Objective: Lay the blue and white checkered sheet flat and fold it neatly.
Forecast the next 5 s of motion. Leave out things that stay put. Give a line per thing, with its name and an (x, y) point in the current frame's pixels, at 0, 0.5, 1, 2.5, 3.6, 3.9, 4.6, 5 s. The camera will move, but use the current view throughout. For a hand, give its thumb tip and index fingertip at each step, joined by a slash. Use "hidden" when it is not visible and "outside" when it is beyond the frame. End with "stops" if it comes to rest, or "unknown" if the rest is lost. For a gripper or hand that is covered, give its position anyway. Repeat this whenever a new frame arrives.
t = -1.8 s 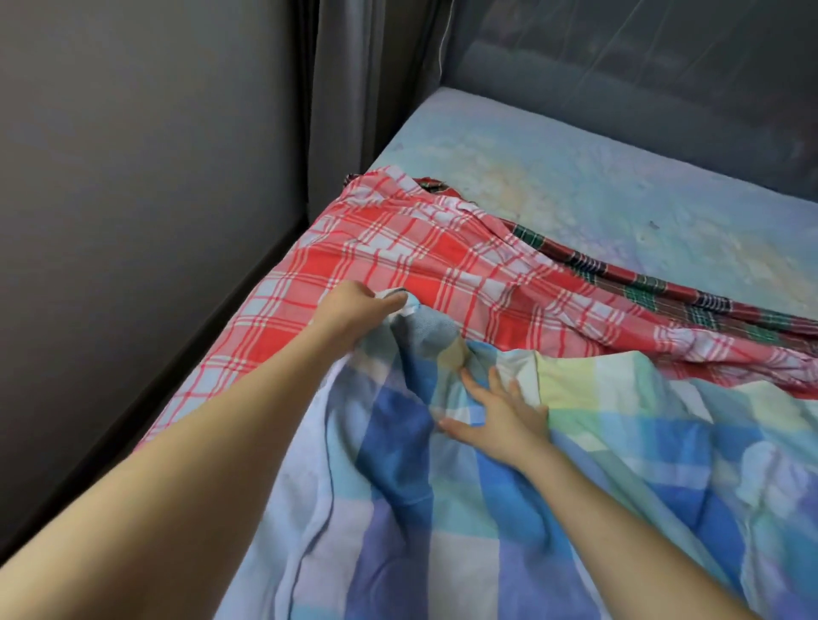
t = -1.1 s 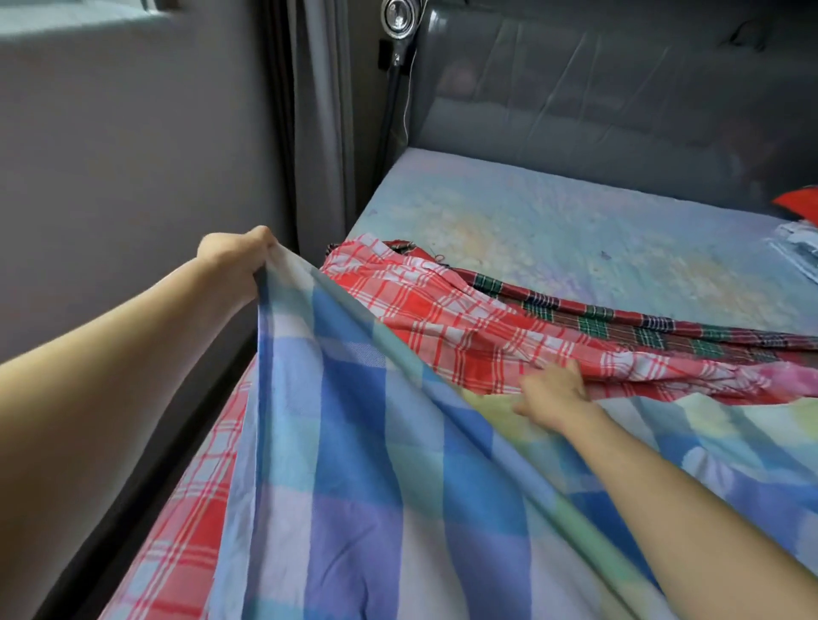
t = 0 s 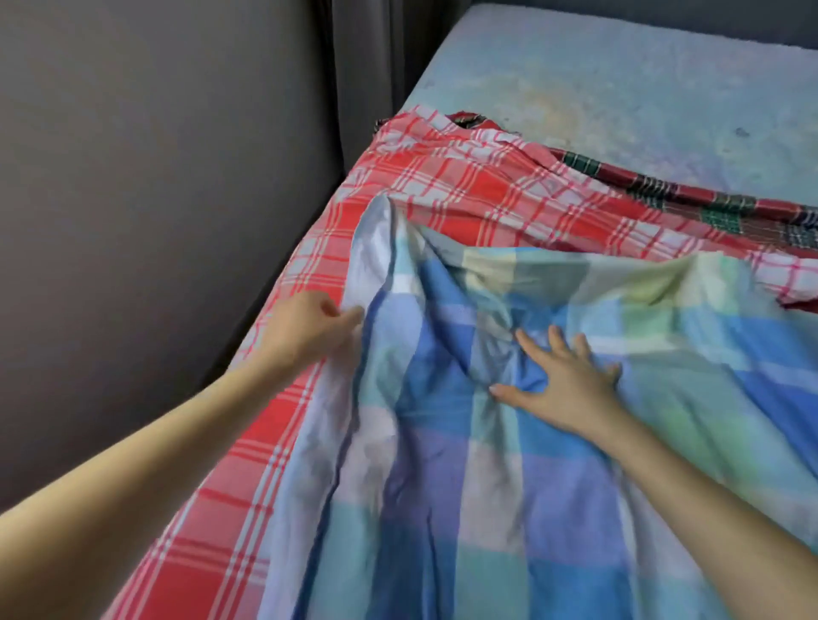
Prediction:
blue and white checkered sheet: (537, 460) (558, 574) outside outside outside outside outside outside
left hand: (357, 305)/(335, 333) (352, 481)/(315, 489) (267, 493)/(228, 466) outside outside (333, 508)/(344, 470) (312, 451)/(279, 480) (327, 466)/(307, 481)
right hand: (485, 392)/(513, 331) (485, 392)/(516, 341) outside outside outside (811, 273)/(787, 256) (428, 106)/(413, 58) (433, 354)/(424, 322)

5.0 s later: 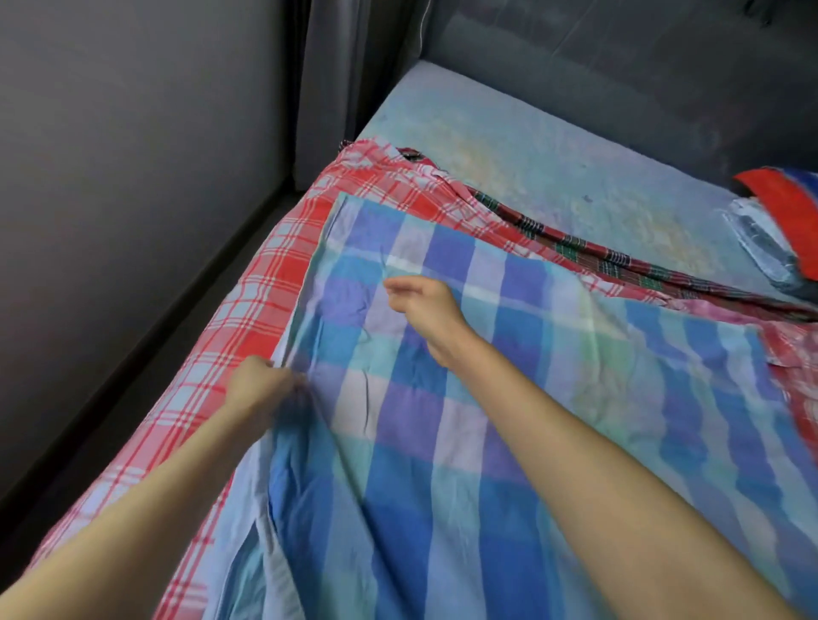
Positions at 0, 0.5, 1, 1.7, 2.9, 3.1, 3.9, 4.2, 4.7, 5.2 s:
blue and white checkered sheet: (524, 473) outside outside outside outside hidden outside hidden hidden hidden
left hand: (307, 380)/(293, 389) outside outside outside unknown
right hand: (391, 305)/(384, 287) outside outside unknown

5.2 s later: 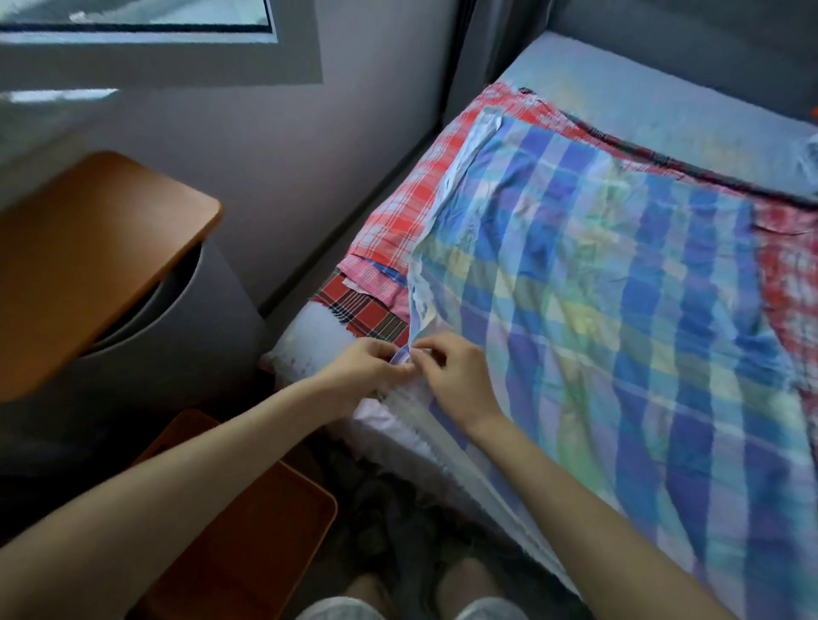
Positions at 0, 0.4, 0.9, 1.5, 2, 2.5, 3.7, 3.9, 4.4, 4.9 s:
blue and white checkered sheet: (607, 332) (636, 334) (659, 320) (653, 344) (656, 368) (725, 384) (813, 460) (770, 439) outside outside
left hand: (418, 366)/(417, 372) (444, 351)/(439, 351) (451, 347)/(451, 350) (404, 362)/(409, 360) (395, 363)/(415, 361) (557, 345)/(550, 350) outside outside outside/(806, 576) (697, 556)/(705, 534)
right hand: (417, 349)/(412, 348) (436, 357)/(434, 324) (452, 348)/(446, 348) (444, 359)/(441, 373) (435, 364)/(436, 382) (530, 365)/(569, 342) outside outside outside outside

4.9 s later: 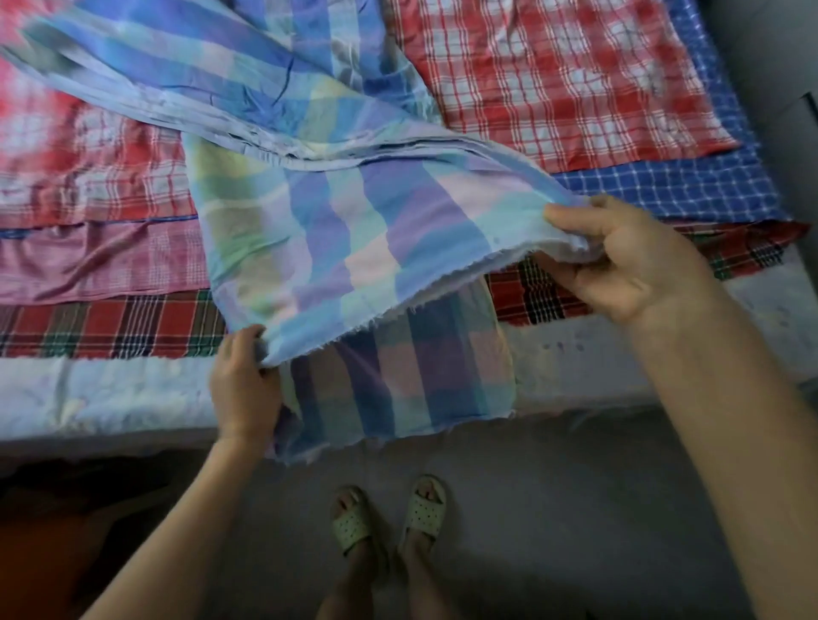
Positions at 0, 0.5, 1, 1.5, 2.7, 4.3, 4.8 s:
blue and white checkered sheet: (332, 192) (328, 236) (324, 236) (329, 245) outside hidden hidden
left hand: (261, 363)/(259, 334) (227, 456)/(220, 424) (212, 464)/(200, 434) (196, 477)/(194, 441) unknown
right hand: (540, 217)/(560, 213) (521, 378)/(537, 379) (516, 387)/(527, 388) (488, 399)/(486, 407) unknown

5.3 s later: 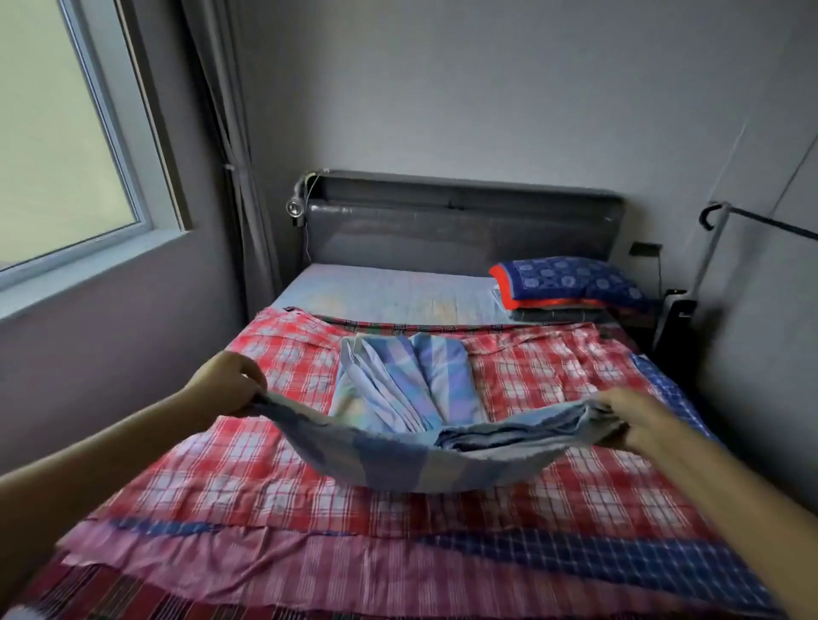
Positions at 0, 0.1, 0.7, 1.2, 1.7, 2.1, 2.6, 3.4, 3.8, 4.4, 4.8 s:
blue and white checkered sheet: (409, 428) (414, 443) outside (448, 617) (437, 532) (428, 510) (441, 479) (442, 464) (427, 451) (413, 414) (423, 382)
left hand: (245, 391)/(264, 394) (236, 452)/(257, 457) outside outside (400, 564)/(403, 564) (414, 485)/(412, 491) (467, 450)/(463, 432) (466, 446)/(465, 441) (413, 417)/(414, 422) (367, 382)/(364, 385) (444, 335)/(444, 330)
right hand: (593, 412)/(590, 413) (604, 468)/(597, 472) outside outside (483, 619)/(495, 601) (448, 554)/(468, 536) (509, 516)/(511, 513) (509, 489)/(512, 484) (453, 424)/(458, 413) (406, 418)/(410, 407) (466, 366)/(464, 368)

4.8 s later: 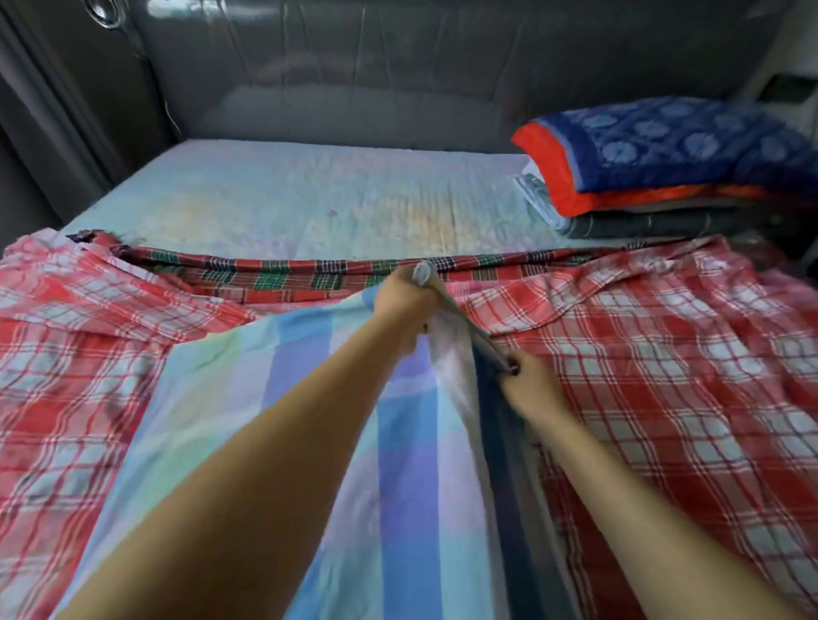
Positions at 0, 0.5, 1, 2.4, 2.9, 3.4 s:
blue and white checkered sheet: (358, 499) (372, 486) (361, 446) (361, 610) stops
left hand: (435, 293)/(434, 275) (408, 363)/(410, 336) (412, 359)/(402, 330) outside/(289, 557) outside unknown
right hand: (497, 374)/(491, 378) (490, 373)/(505, 370) (465, 326)/(481, 332) outside/(579, 612) outside unknown

